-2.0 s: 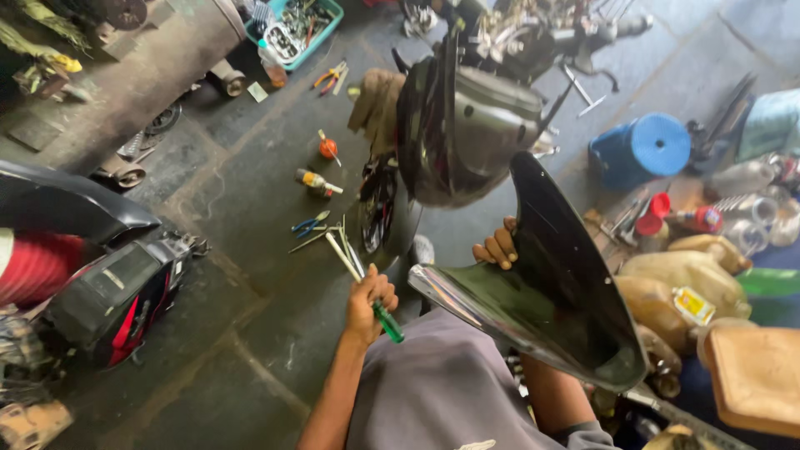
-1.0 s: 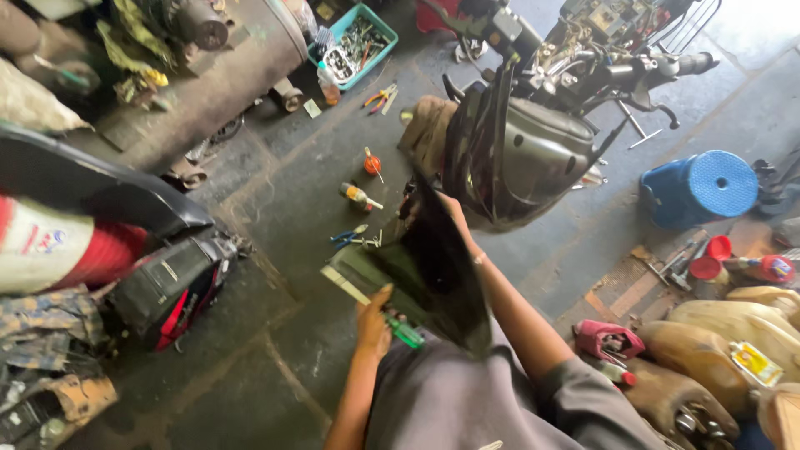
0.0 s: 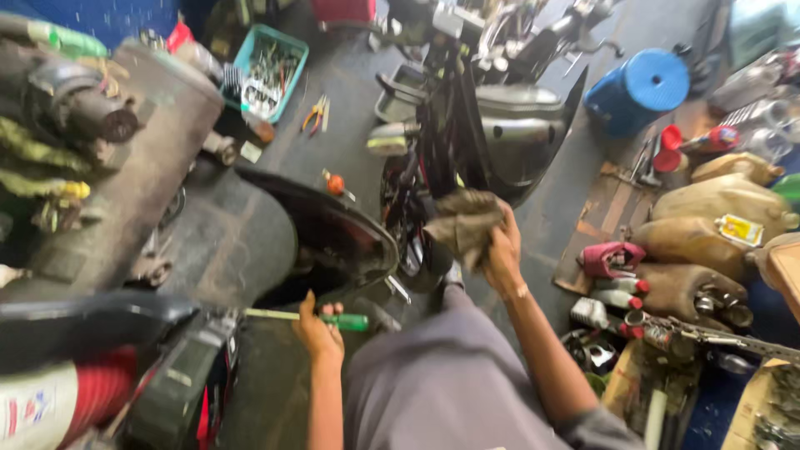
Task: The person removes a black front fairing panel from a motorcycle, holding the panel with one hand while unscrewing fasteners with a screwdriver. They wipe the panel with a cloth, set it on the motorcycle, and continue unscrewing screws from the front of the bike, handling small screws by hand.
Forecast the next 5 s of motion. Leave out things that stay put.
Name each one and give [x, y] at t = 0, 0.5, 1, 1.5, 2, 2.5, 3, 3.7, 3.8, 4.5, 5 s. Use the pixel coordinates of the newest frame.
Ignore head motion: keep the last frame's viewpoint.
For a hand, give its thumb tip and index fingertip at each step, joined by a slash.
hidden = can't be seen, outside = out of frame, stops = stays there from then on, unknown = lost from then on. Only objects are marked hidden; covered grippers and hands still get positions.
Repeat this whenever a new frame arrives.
black visor fairing panel: [331, 240] [334, 235] [333, 238] [330, 237] [333, 241] [360, 223] [366, 222] [363, 224] [363, 224] [387, 219] [391, 211]
green-handled screwdriver: [315, 319] [315, 315] [323, 319] [326, 318] [323, 321] [334, 300] [340, 301] [336, 304] [337, 302] [356, 283] [356, 275]
brown cloth rag: [465, 225] [460, 132] [459, 128] [454, 101] [537, 223] [481, 195] [475, 180] [497, 242] [501, 244] [504, 218] [534, 173]
left hand: [307, 295]/[313, 307] [309, 290]/[319, 294] [315, 295]/[327, 306] [317, 295]/[330, 304] [316, 296]/[324, 308] [330, 275]/[336, 289] [338, 278]/[344, 290] [334, 281]/[340, 290] [335, 280]/[341, 288] [357, 259]/[362, 264] [357, 253]/[362, 260]
right hand: [486, 226]/[486, 200] [473, 128]/[469, 123] [471, 124]/[474, 113] [470, 77]/[475, 65] [551, 196]/[555, 190] [498, 192]/[506, 191] [491, 178]/[494, 166] [516, 228]/[522, 227] [515, 229]/[520, 228] [530, 210]/[533, 209] [555, 163]/[561, 164]

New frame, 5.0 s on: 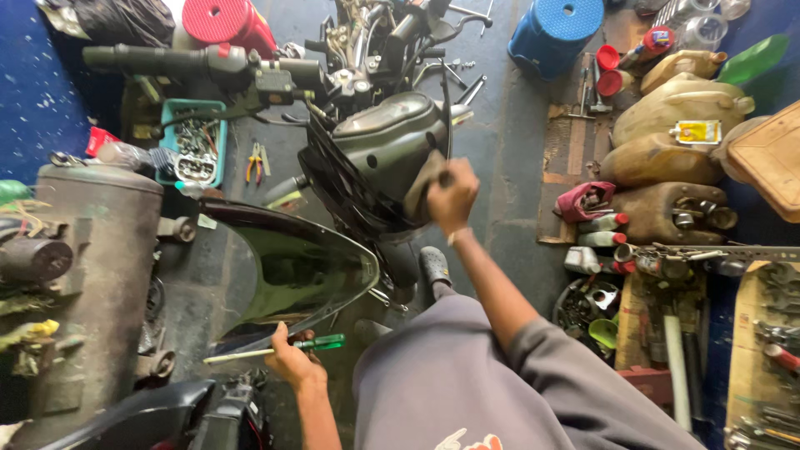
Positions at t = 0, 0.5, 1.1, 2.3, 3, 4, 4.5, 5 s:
black visor fairing panel: [302, 273] [296, 248] [309, 242] [285, 250] [289, 278] [302, 294] [319, 275] [307, 270]
green-handled screwdriver: [285, 349] [294, 324] [308, 308] [299, 311] [288, 339] [287, 360] [296, 339] [293, 339]
brown cloth rag: [428, 185] [435, 208] [470, 100] [477, 204] [443, 216] [395, 232] [432, 251] [422, 234]
left hand: [279, 328]/[288, 331] [283, 303]/[290, 302] [294, 284]/[294, 287] [283, 290]/[291, 286] [276, 319]/[285, 318] [280, 337]/[287, 334] [292, 318]/[295, 311] [285, 317]/[291, 313]
right hand: [437, 173]/[442, 174] [447, 198]/[443, 188] [465, 79]/[466, 75] [466, 182]/[469, 180] [454, 202]/[458, 197] [426, 219]/[423, 222] [445, 240]/[446, 233] [424, 235]/[428, 235]

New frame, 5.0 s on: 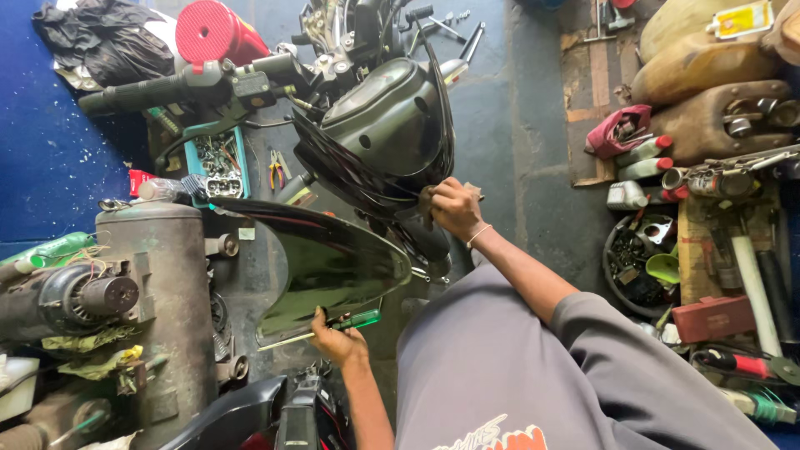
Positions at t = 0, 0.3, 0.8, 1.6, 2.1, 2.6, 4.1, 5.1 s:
black visor fairing panel: [328, 261] [326, 262] [320, 265] [308, 293] [327, 268] [401, 235] [389, 143] [378, 137]
green-handled screwdriver: [328, 329] [323, 328] [319, 331] [314, 359] [326, 339] [332, 300] [378, 220] [369, 221]
brown cloth rag: [431, 204] [435, 201] [426, 215] [390, 48] [362, 68] stops
left hand: [316, 310]/[321, 305] [313, 310]/[318, 305] [309, 313]/[313, 309] [303, 341]/[301, 335] [317, 321]/[321, 320] [332, 278]/[342, 297] [376, 202]/[365, 187] [378, 198]/[350, 175]
right hand: [434, 204]/[437, 204] [443, 195]/[443, 193] [442, 196]/[442, 188] [386, 69]/[375, 50] [375, 199]/[357, 210] [412, 256]/[376, 281] [425, 138]/[438, 116] [383, 191]/[418, 122]

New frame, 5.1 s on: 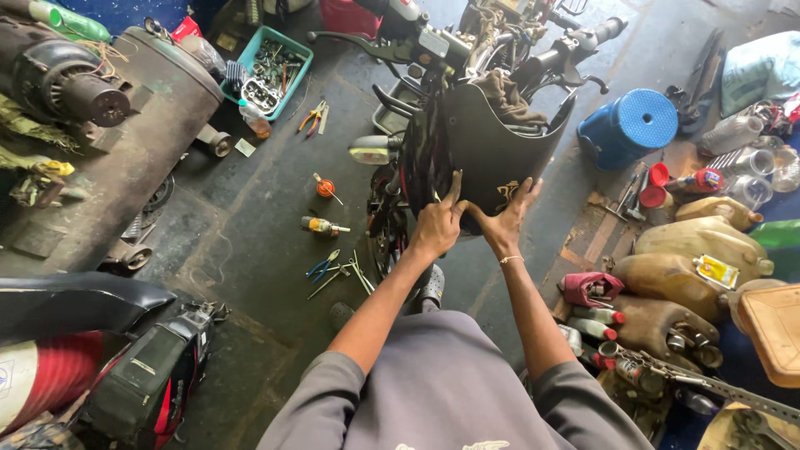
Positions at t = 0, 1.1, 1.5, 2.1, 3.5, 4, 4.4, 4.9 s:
black visor fairing panel: [498, 156] [485, 168] [482, 158] stops
green-handled screwdriver: [441, 212] [475, 191] hidden hidden [389, 289] [441, 276] [453, 268] [483, 269]
left hand: [465, 200]/[456, 167] [479, 199]/[472, 159] [474, 200]/[472, 161] [483, 194]/[477, 157] [401, 266]/[407, 260] [376, 270]/[390, 266] [398, 257]/[408, 262] [431, 230]/[446, 233]
right hand: [468, 198]/[534, 169] [525, 153]/[568, 132] [489, 206]/[552, 164] [481, 222]/[521, 180] [386, 307]/[387, 282] [424, 295]/[428, 293] [440, 288]/[440, 284] [470, 286]/[471, 285]

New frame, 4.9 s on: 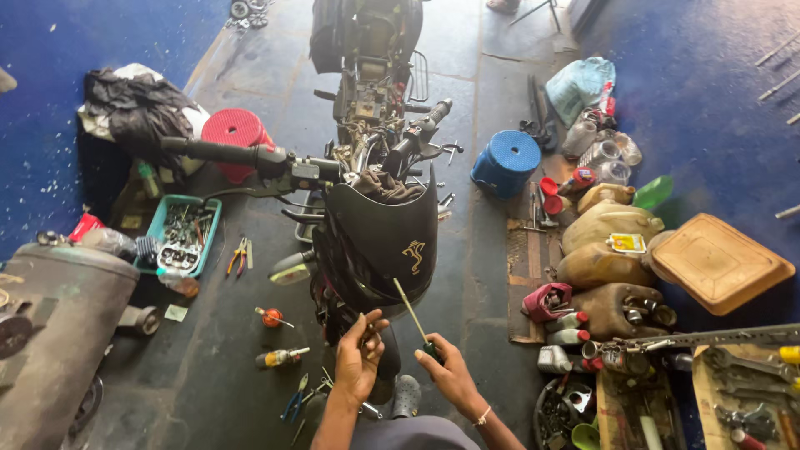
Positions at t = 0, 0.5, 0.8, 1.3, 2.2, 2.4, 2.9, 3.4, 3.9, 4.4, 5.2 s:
green-handled screwdriver: [421, 331] [366, 352] [337, 377] [363, 373] [388, 355] [389, 356] [387, 343] [382, 334] [374, 331] [378, 322] [375, 319]
small metal screw: [371, 328] [327, 315] [321, 309] [347, 305] [369, 286] [380, 291] [382, 278] [380, 278] [374, 271] [365, 270] [356, 268]
left hand: [362, 318]/[378, 314] [322, 315]/[329, 315] [309, 300]/[319, 295] [336, 298]/[348, 297] [367, 285]/[376, 283] [379, 286]/[387, 283] [382, 271]/[389, 274] [380, 269]/[384, 276] [385, 290]/[386, 298] [379, 302]/[388, 316] [380, 309]/[388, 324]
right hand: [416, 353]/[418, 351] [360, 375]/[359, 371] [336, 406]/[341, 391] [359, 397]/[371, 378] [387, 377]/[392, 360] [390, 371]/[386, 360] [387, 348]/[384, 339] [379, 342]/[377, 336] [367, 341]/[383, 330] [383, 339]/[386, 332] [364, 347]/[378, 335]

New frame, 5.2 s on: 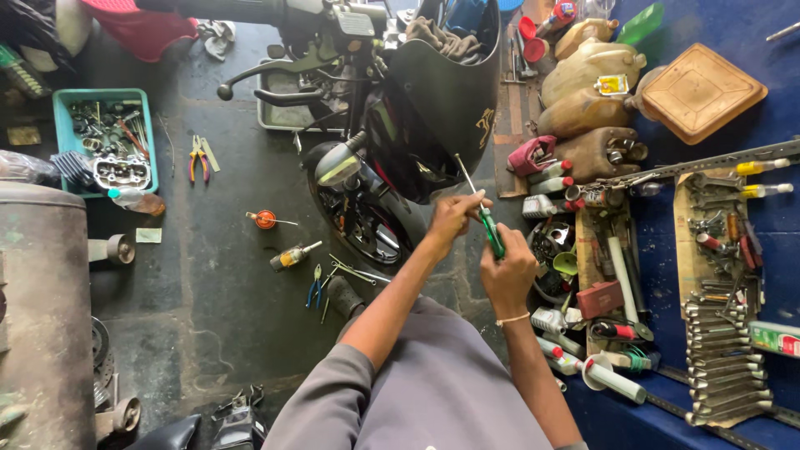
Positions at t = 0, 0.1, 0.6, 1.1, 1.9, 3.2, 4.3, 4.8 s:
left hand: [478, 195]/[485, 209] [479, 193]/[487, 207] [482, 193]/[488, 206] [482, 189]/[488, 205] [480, 182]/[484, 200] [469, 148]/[468, 155] [472, 161]/[474, 171] [469, 157]/[475, 161]

